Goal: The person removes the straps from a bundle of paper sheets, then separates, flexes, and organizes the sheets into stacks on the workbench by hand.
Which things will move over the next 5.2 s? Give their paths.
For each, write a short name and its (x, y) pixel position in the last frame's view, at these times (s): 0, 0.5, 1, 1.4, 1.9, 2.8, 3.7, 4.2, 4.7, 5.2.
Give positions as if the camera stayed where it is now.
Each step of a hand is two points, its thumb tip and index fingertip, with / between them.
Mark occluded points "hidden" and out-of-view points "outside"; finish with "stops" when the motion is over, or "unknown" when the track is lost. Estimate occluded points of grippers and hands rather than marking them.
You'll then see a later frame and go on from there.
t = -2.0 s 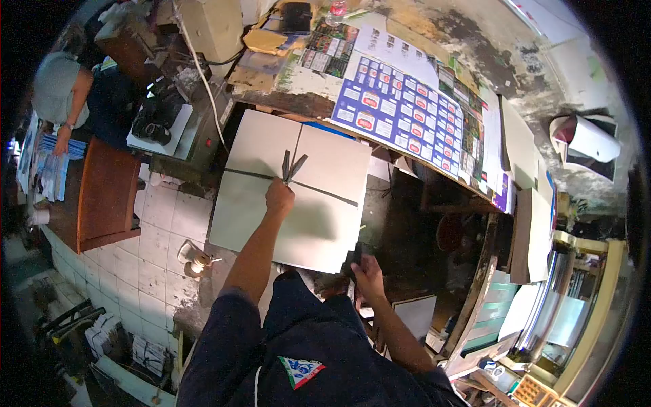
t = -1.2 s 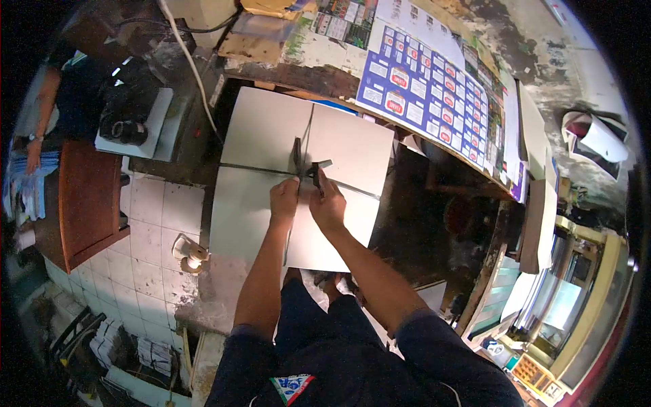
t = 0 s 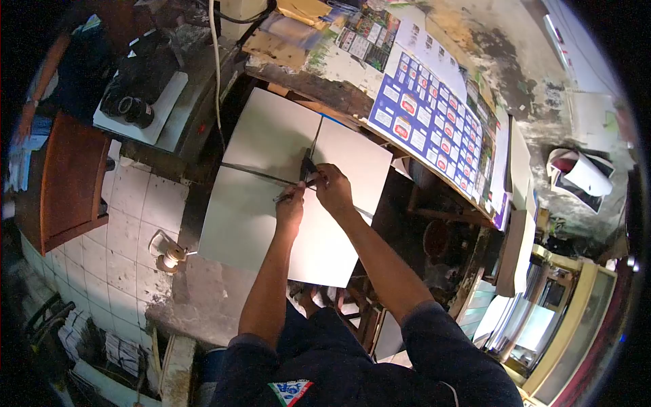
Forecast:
dark binding strap: (303, 183) (303, 185) (298, 185) (292, 200) (292, 201) hidden (225, 285) hidden hidden hidden
small dark cutter knife: (310, 167) (316, 165) (317, 166) (305, 173) (312, 205) (418, 354) hidden hidden hidden hidden
stack of white and beige paper sheets: (297, 187) (297, 187) (297, 187) (297, 187) (297, 187) (297, 187) (297, 187) (303, 217) (357, 279) (403, 290)
left hand: (303, 181)/(300, 197) (303, 184)/(300, 198) (303, 180)/(302, 188) (297, 195)/(292, 199) (286, 190)/(287, 201) (268, 283)/(261, 263) (237, 289)/(205, 284) (221, 272)/(203, 263) (184, 373)/(147, 268) (288, 373)/(275, 248)
right hand: (317, 172)/(318, 167) (324, 171)/(321, 166) (323, 172)/(323, 167) (316, 179)/(309, 170) (320, 215)/(323, 207) (422, 351)/(422, 351) (371, 305)/(380, 291) (370, 295)/(367, 284) (489, 357)/(479, 328) (499, 386)/(500, 364)

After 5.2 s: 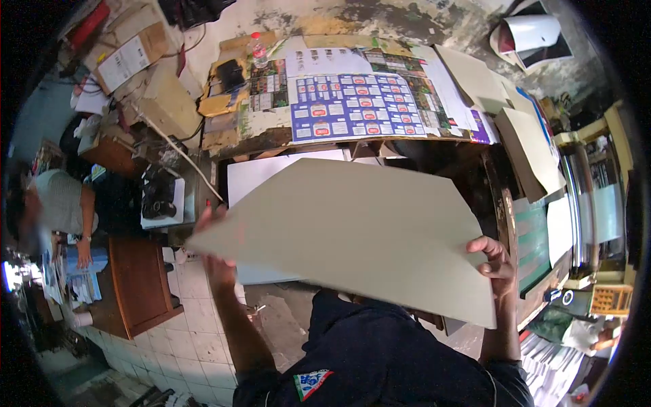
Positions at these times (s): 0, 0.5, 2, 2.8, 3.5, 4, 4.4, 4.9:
stack of white and beige paper sheets: (356, 232) (293, 221) (292, 213) (318, 237) (391, 295) (337, 229) (297, 238) (294, 224)
left hand: (209, 254)/(206, 215) (210, 188)/(190, 185) (255, 275)/(236, 262) (258, 248)/(261, 256) (276, 227)/(287, 205) (257, 265)/(264, 267) (220, 253)/(233, 262) (263, 294)/(240, 265)
right hand: (485, 273)/(469, 246) (381, 164)/(373, 172) (348, 223)/(353, 233) (388, 220)/(382, 239) (506, 221)/(496, 222) (437, 205)/(425, 220) (364, 205)/(365, 216) (348, 279)/(362, 242)

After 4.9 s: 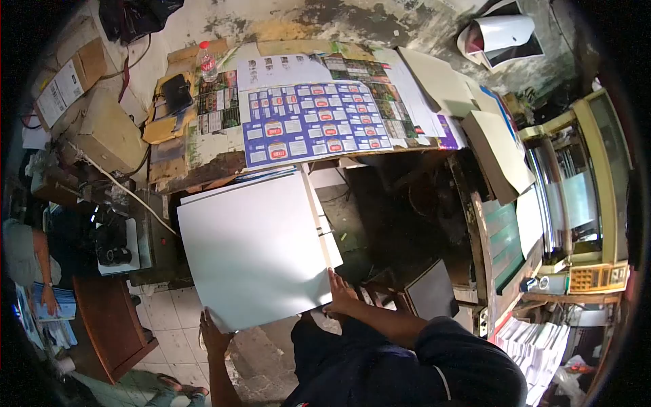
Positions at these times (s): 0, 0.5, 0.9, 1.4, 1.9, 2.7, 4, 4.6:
stack of white and beige paper sheets: (256, 252) (253, 248) (255, 248) (258, 248) (268, 257) (278, 276) (385, 112) (383, 100)
left hand: (236, 333)/(207, 307) (229, 323)/(202, 306) (207, 301)/(208, 305) (214, 307)/(222, 305) (247, 323)/(244, 326) (238, 333)/(230, 334) (341, 125)/(328, 155) (366, 160)/(343, 136)
right hand: (322, 309)/(332, 269) (318, 302)/(329, 263) (319, 278)/(324, 280) (323, 270)/(325, 277) (334, 256)/(341, 253) (342, 289)/(350, 286) (434, 129)/(429, 133) (426, 82)/(416, 63)

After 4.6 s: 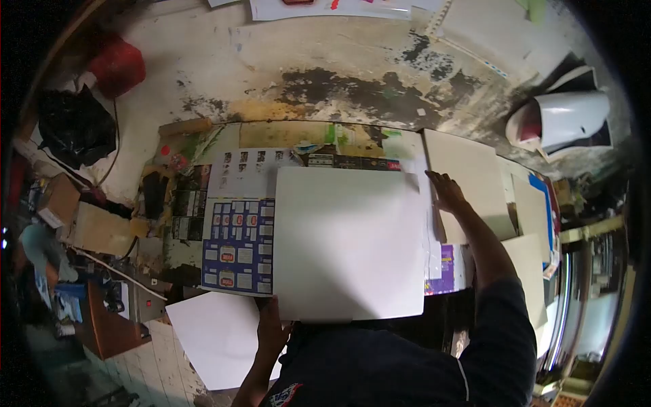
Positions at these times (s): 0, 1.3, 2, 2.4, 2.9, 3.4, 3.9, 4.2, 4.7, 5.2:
stack of white and beige paper sheets: (349, 244) (350, 250) (356, 227) (357, 229) (361, 229) (361, 191) (356, 181) (354, 168) (355, 153) (365, 220)
left hand: (294, 321)/(273, 296) (280, 313)/(281, 309) (282, 283)/(272, 278) (289, 285)/(278, 277) (340, 288)/(342, 278) (354, 220)/(326, 214) (343, 214)/(317, 224) (342, 240)/(319, 244) (339, 225)/(319, 232) (319, 221)/(316, 213)
right hand: (436, 204)/(429, 173) (412, 302)/(419, 293) (419, 281)/(427, 278) (420, 280)/(423, 280) (430, 271)/(433, 267) (399, 223)/(412, 215) (370, 217)/(390, 227) (369, 240)/(389, 243) (369, 226)/(382, 228) (379, 226)/(385, 233)

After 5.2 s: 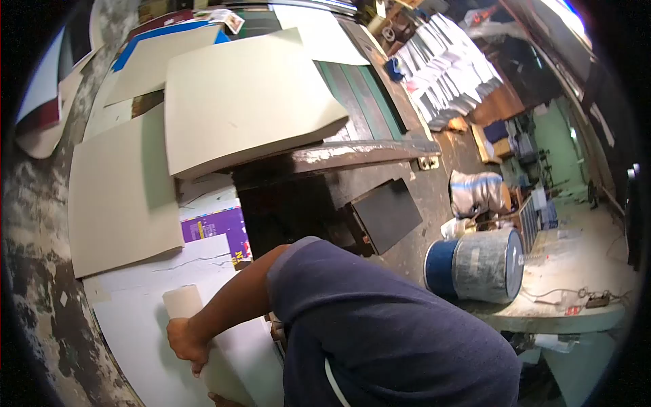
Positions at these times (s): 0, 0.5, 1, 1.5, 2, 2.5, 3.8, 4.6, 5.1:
stack of white and beige paper sheets: (193, 346) (191, 379) (221, 401) (213, 367) (210, 366) (206, 367) (215, 348) stops
left hand: (219, 392)/(214, 393) outside outside outside outside outside (273, 400)/outside (385, 133)/(377, 118) unknown
right hand: (199, 371)/(201, 348) (183, 401)/(176, 368) outside/(138, 393) (127, 331)/(129, 323) (132, 345)/(130, 340) (147, 343)/(126, 349) (334, 237)/(334, 232) (371, 173)/(371, 176) unknown

